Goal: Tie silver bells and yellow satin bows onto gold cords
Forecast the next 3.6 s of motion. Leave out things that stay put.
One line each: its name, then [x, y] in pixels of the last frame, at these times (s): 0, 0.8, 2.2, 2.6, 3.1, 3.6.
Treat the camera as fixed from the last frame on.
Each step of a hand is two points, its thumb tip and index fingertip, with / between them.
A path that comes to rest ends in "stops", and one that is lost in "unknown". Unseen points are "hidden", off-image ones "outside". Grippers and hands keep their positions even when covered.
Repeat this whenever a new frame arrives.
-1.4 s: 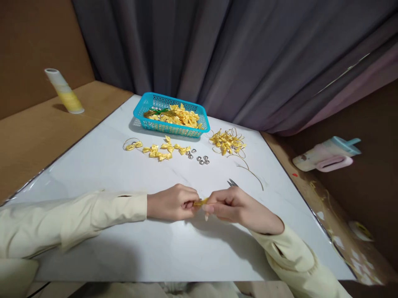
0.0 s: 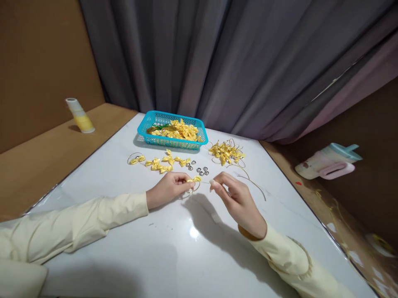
yellow satin bow with gold cord and silver bell: [195, 180] [193, 172] [195, 174] [198, 172] [201, 169] [192, 168]
left hand: [197, 183]/[192, 190] [197, 175]/[188, 183] [193, 168]/[188, 181] [201, 169]/[192, 179] [204, 171]/[197, 177] [199, 167]/[188, 174]
right hand: [213, 182]/[213, 193] [191, 188]/[196, 192] [193, 181]/[198, 194] [189, 182]/[195, 196] [195, 180]/[198, 194] [199, 178]/[204, 174]

